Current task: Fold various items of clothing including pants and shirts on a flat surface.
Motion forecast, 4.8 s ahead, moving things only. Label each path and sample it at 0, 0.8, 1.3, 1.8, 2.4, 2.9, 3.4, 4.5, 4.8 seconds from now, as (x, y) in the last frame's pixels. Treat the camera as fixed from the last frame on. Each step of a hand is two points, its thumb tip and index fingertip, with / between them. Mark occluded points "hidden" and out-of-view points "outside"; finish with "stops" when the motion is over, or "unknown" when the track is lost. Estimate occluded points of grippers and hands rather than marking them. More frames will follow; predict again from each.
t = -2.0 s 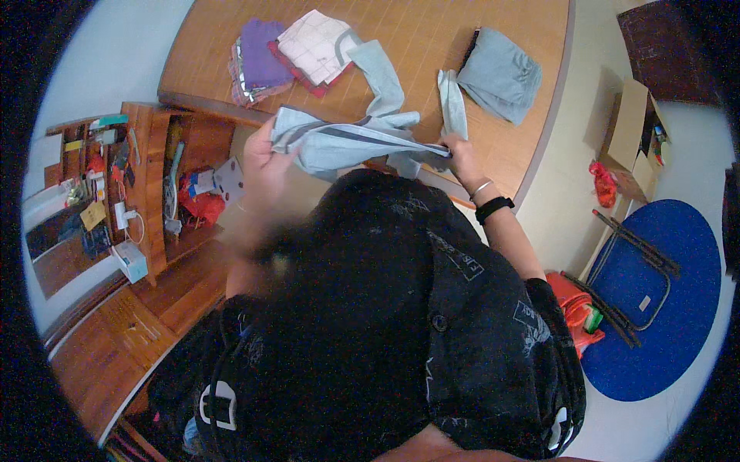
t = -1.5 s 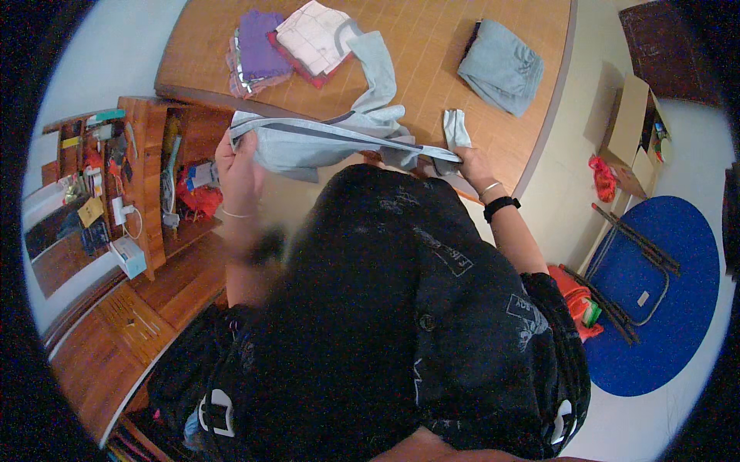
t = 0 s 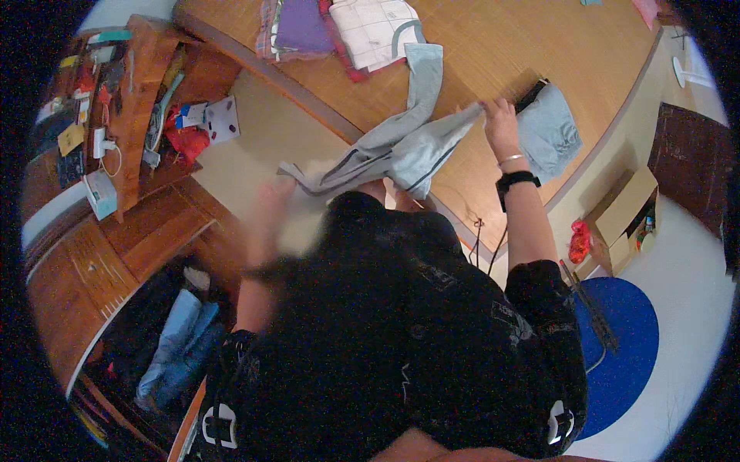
light blue shirt with dark stripes: (393, 150) (399, 137) (400, 132) (397, 129) (396, 136) (391, 127) (393, 139) (459, 261) (455, 231)
left hand: (285, 187)/(284, 180) (309, 176)/(319, 174) (318, 173)/(325, 175) (316, 177)/(325, 176) (317, 186)/(321, 185) (305, 159)/(313, 163) (279, 150)/(284, 144) (147, 153)/(145, 133) (195, 46)/(198, 21)
right hand: (491, 114)/(487, 105) (465, 86)/(472, 84) (455, 70)/(459, 65) (438, 63)/(436, 57) (420, 56)/(417, 45) (441, 54)/(439, 48) (511, 109)/(509, 94) (647, 284)/(649, 277) (661, 264)/(664, 255)

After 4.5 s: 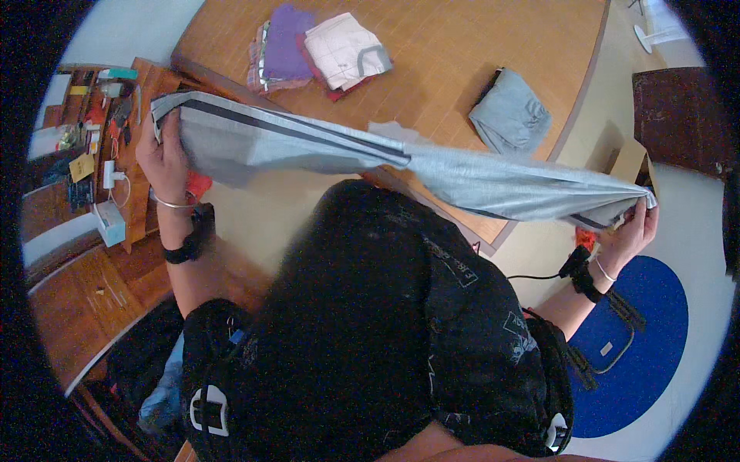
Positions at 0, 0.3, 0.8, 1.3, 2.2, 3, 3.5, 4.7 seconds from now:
light blue shirt with dark stripes: (405, 157) (403, 147) (470, 17) (420, 108) (399, 122) (400, 129) stops
left hand: (170, 113)/(170, 101) (212, 42)/(214, 28) outside (357, 167)/(366, 159) (365, 184)/(372, 177) (367, 190)/(372, 185) (363, 191)/(370, 185) (362, 198)/(368, 193)
right hand: (648, 202)/(647, 195) (652, 172)/(651, 164) (712, 156)/(709, 148) (550, 190)/(552, 178) (446, 78)/(441, 69) (452, 109)/(451, 101) (428, 83)/(422, 76) (437, 143)/(432, 135)

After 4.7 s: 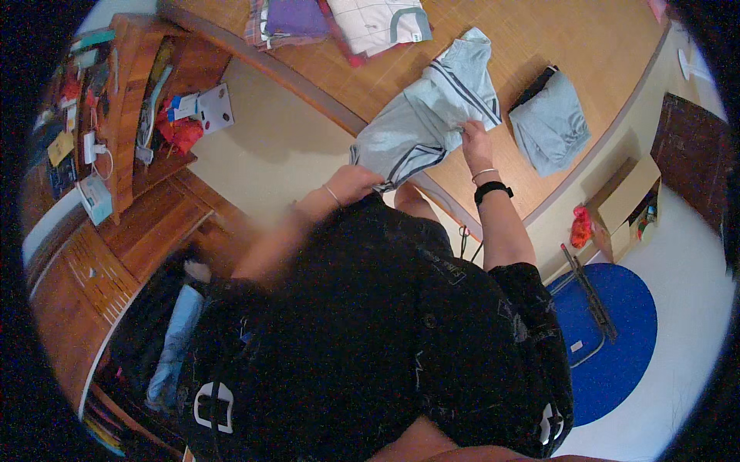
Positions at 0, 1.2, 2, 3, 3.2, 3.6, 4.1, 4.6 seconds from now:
light blue shirt with dark stripes: (425, 111) (439, 106) (445, 101) (437, 139) (445, 130) (434, 127) (437, 129) (464, 103)
left hand: (371, 188)/(379, 183) (420, 109)/(416, 106) (393, 168)/(397, 154) (338, 191)/(344, 187) (364, 159)/(368, 152) (377, 139)/(373, 128) (379, 150)/(373, 144) (426, 69)/(422, 75)
right hand: (464, 133)/(460, 124) (438, 81)/(446, 78) (409, 166)/(413, 159) (429, 226)/(433, 221) (436, 200)/(435, 198) (431, 185)/(436, 188) (436, 191)/(435, 188) (505, 136)/(500, 131)

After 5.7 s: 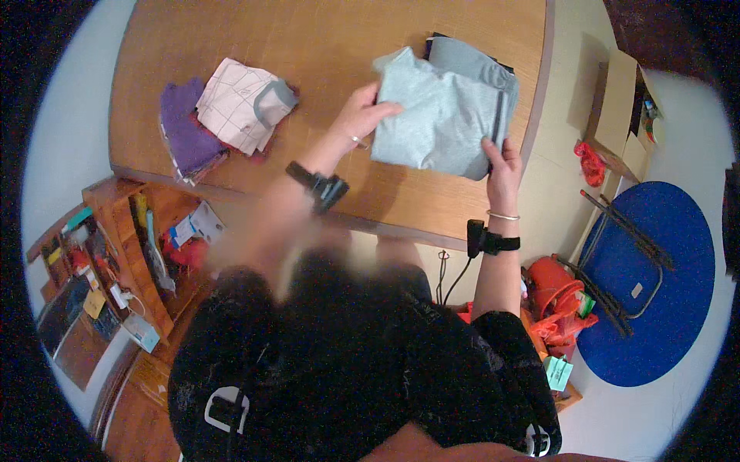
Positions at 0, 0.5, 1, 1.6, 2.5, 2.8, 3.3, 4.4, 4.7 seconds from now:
light blue shirt with dark stripes: (439, 118) (462, 89) (472, 95) stops
pale pink grid-patterned shirt: (245, 105) (245, 105) (245, 105) (249, 102) (241, 103) (263, 129) (303, 168) stops
left hand: (392, 110)/(394, 96) (389, 130)/(383, 105) (266, 135)/(248, 121) (238, 116)/(225, 111) (239, 123)/(231, 125) (289, 161)/(284, 159) (307, 197)/(297, 188) (297, 182)/(283, 170) (291, 178)/(275, 166)
right hand: (485, 143)/(489, 132) (500, 126)/(519, 112) (483, 135)/(490, 120) (421, 163)/(418, 154) (398, 175)/(394, 168) (358, 163)/(354, 150) (340, 182)/(332, 164) (298, 170)/(292, 166) (307, 152)/(301, 149)

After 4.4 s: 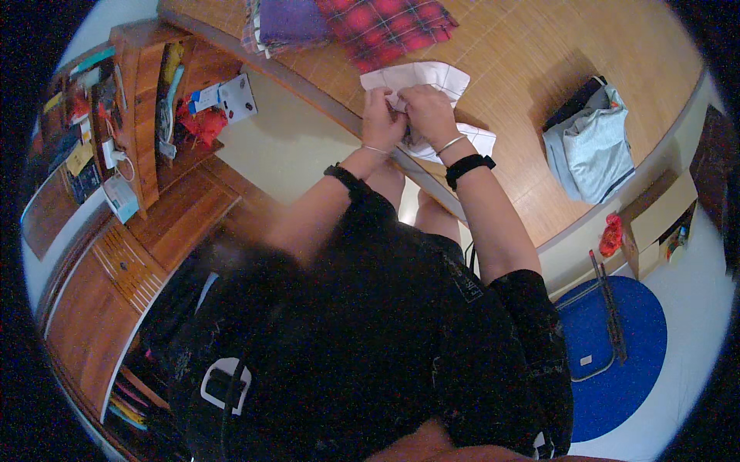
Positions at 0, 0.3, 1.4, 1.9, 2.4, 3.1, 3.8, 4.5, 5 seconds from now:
pale pink grid-patterned shirt: (421, 104) (417, 105) (426, 137) (372, 335) (412, 291) hidden (430, 279) (394, 298) (392, 370)
left hand: (401, 115)/(393, 95) (396, 107)/(388, 86) (300, 76)/(300, 69) (156, 132)/(148, 127) (249, 164)/(247, 148) unknown
right hand: (412, 105)/(406, 97) (429, 92)/(424, 84) (585, 154)/(588, 142) (673, 301)/(674, 296) (584, 290)/(584, 287) unknown

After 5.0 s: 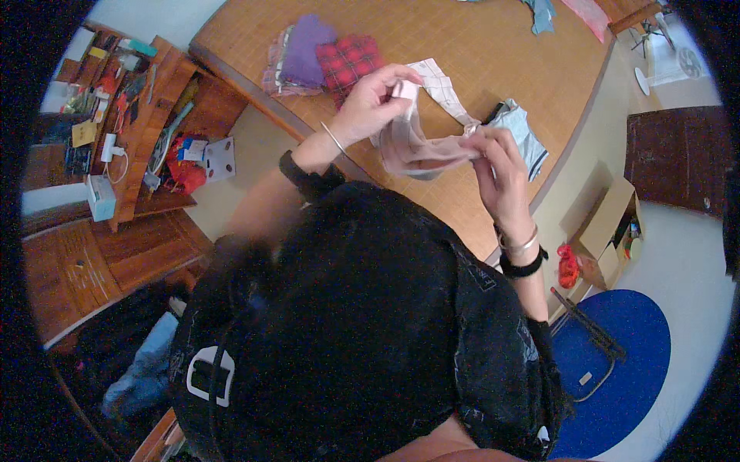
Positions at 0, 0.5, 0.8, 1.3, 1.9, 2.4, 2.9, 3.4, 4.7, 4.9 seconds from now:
pale pink grid-patterned shirt: (419, 146) (416, 146) (416, 141) (418, 135) (420, 137) (415, 135) (409, 132) (404, 136) (467, 54) (441, 106)
left hand: (406, 102)/(419, 82) (432, 121)/(446, 95) (420, 128)/(427, 111) (406, 140)/(412, 128) (409, 158)/(412, 146) (377, 146)/(374, 146) (360, 134)/(356, 136) (369, 136)/(366, 137) outside (279, 43)/(289, 32)
right hand: (480, 156)/(472, 144) (449, 127)/(446, 105) (458, 125)/(459, 113) (467, 136)/(466, 126) (465, 136)/(464, 129) (478, 137)/(477, 131) (474, 141)/(473, 136) (457, 152)/(455, 143) (643, 78)/(639, 67) (580, 109)/(579, 109)

